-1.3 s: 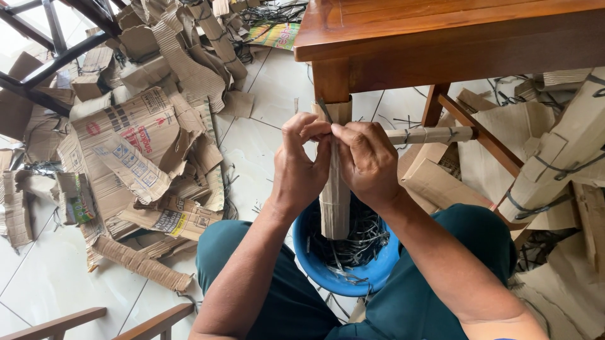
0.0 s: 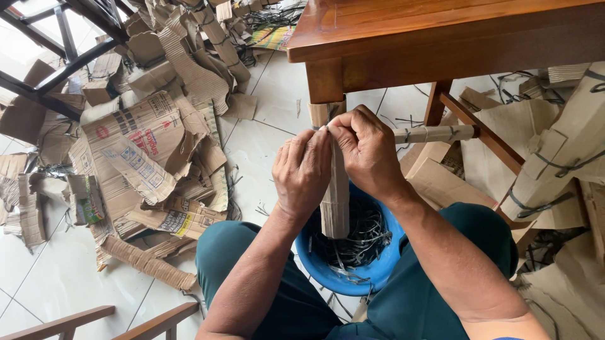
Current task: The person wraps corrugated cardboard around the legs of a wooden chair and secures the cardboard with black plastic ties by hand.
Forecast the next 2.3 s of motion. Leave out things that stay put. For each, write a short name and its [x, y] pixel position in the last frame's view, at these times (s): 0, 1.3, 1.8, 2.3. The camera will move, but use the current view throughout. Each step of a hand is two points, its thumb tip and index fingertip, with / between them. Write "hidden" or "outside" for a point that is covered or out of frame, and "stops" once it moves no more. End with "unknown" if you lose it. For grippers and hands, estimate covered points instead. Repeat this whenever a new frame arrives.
left hand: [325, 136]/[325, 130] [323, 170]/[312, 149] [348, 184]/[308, 158] [329, 164]/[292, 142]
right hand: [332, 123]/[333, 129] [340, 186]/[347, 157] [355, 194]/[344, 182] [361, 222]/[355, 221]

